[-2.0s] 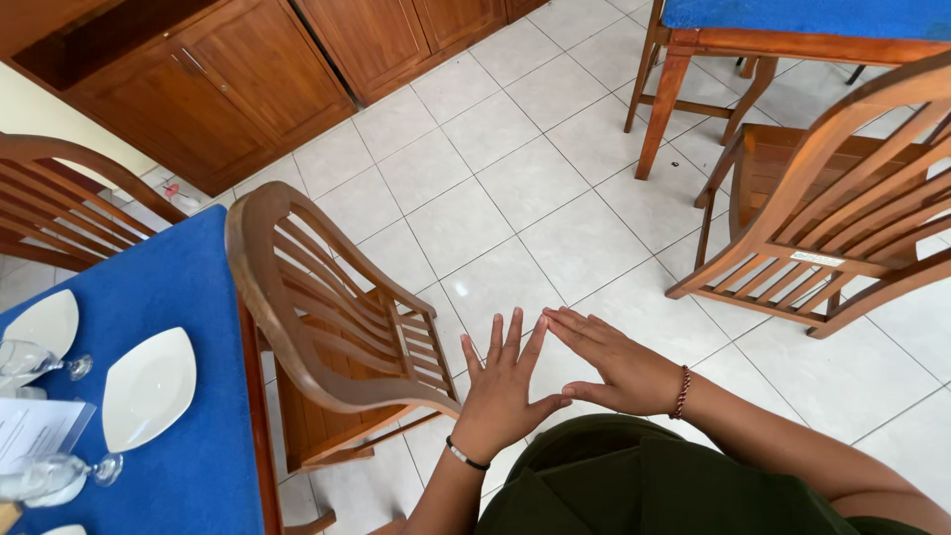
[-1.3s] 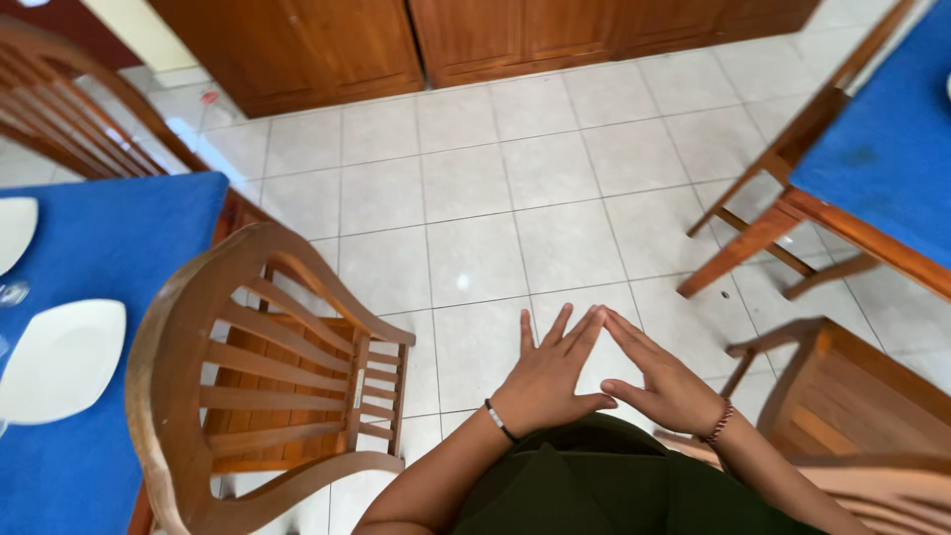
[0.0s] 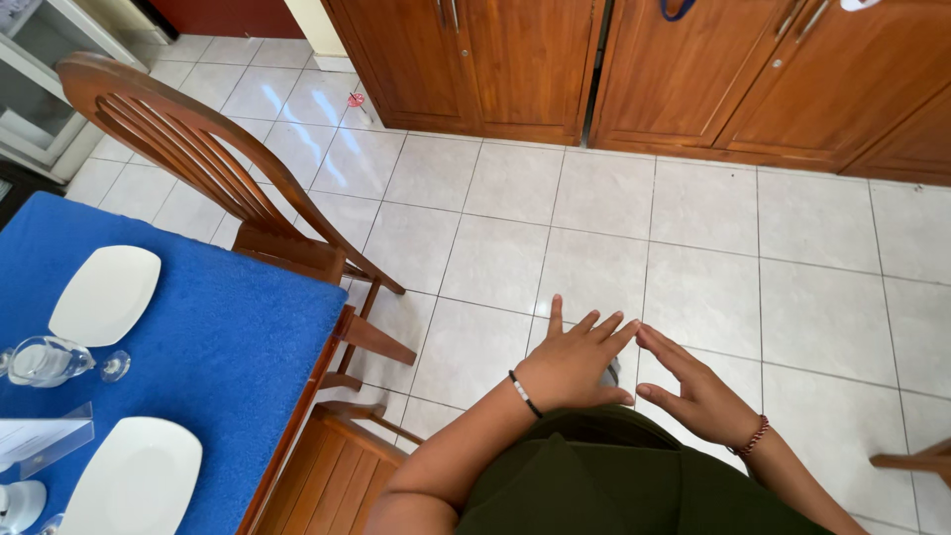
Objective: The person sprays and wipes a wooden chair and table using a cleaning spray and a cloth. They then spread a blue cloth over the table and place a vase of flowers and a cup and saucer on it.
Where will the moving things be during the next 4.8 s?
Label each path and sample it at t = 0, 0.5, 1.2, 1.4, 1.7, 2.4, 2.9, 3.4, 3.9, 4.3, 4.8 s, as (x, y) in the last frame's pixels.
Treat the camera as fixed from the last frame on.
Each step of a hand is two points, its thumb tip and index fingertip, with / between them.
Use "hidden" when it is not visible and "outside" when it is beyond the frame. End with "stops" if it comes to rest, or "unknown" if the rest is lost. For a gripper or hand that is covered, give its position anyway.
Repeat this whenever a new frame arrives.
left hand: (632, 410)/(636, 321) (532, 210)/(509, 161) (435, 62)/(450, 67) (429, 45)/(439, 54) outside outside outside outside outside outside outside
right hand: (637, 390)/(634, 328) (602, 153)/(582, 127) (465, 17)/(450, 0) outside outside outside outside outside outside outside outside

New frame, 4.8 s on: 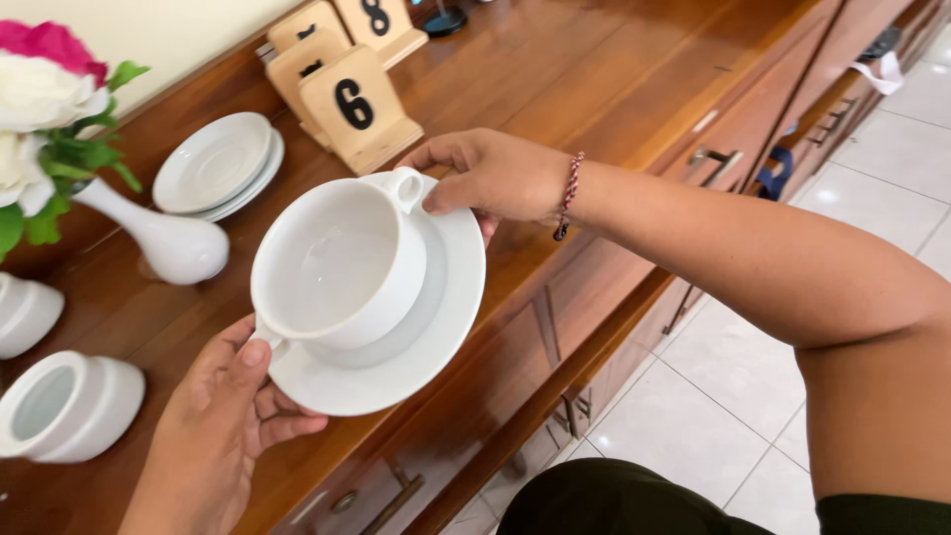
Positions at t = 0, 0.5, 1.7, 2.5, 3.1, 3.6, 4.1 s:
white two-handled cup: (339, 267) outside outside outside hidden hidden hidden
white saucer: (371, 300) (880, 380) outside outside hidden hidden hidden
left hand: (256, 338)/(274, 324) (764, 360)/(706, 313) outside outside unknown
right hand: (434, 205)/(406, 185) outside outside outside unknown

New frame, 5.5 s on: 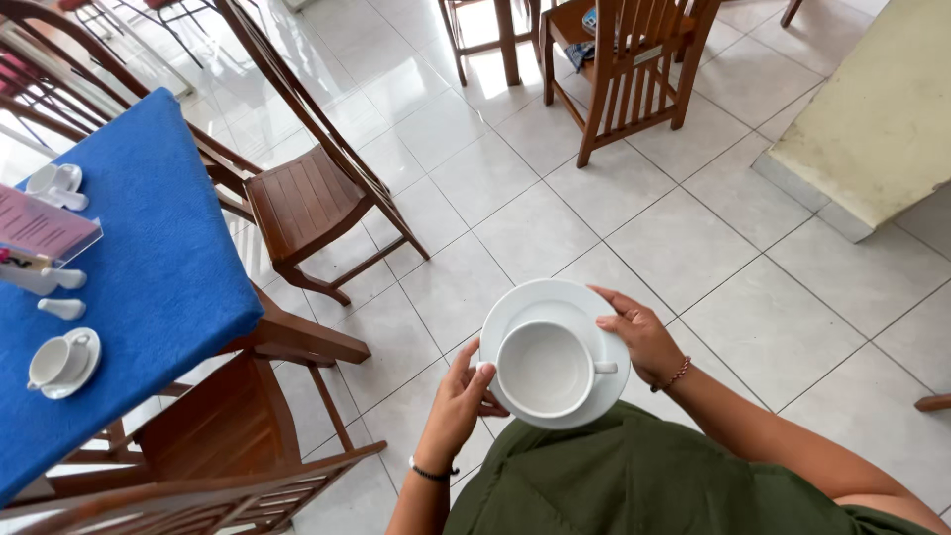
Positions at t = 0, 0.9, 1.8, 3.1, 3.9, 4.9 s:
white two-handled cup: (545, 369) (466, 42) outside outside outside outside
white saucer: (554, 352) (475, 38) outside outside outside outside
left hand: (489, 359)/(481, 333) (434, 47)/(435, 56) outside outside outside outside
right hand: (597, 321)/(580, 293) (508, 26)/(500, 20) outside outside outside outside

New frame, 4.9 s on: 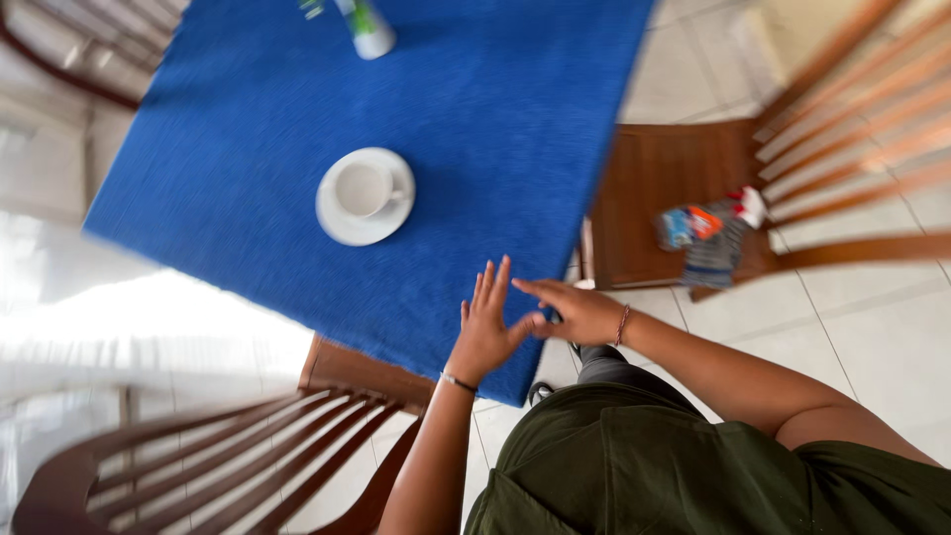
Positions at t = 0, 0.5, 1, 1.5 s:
left hand: (543, 321)/(505, 260) (788, 463)/(830, 358) outside outside
right hand: (537, 331)/(518, 286) (767, 436)/(795, 364) outside outside

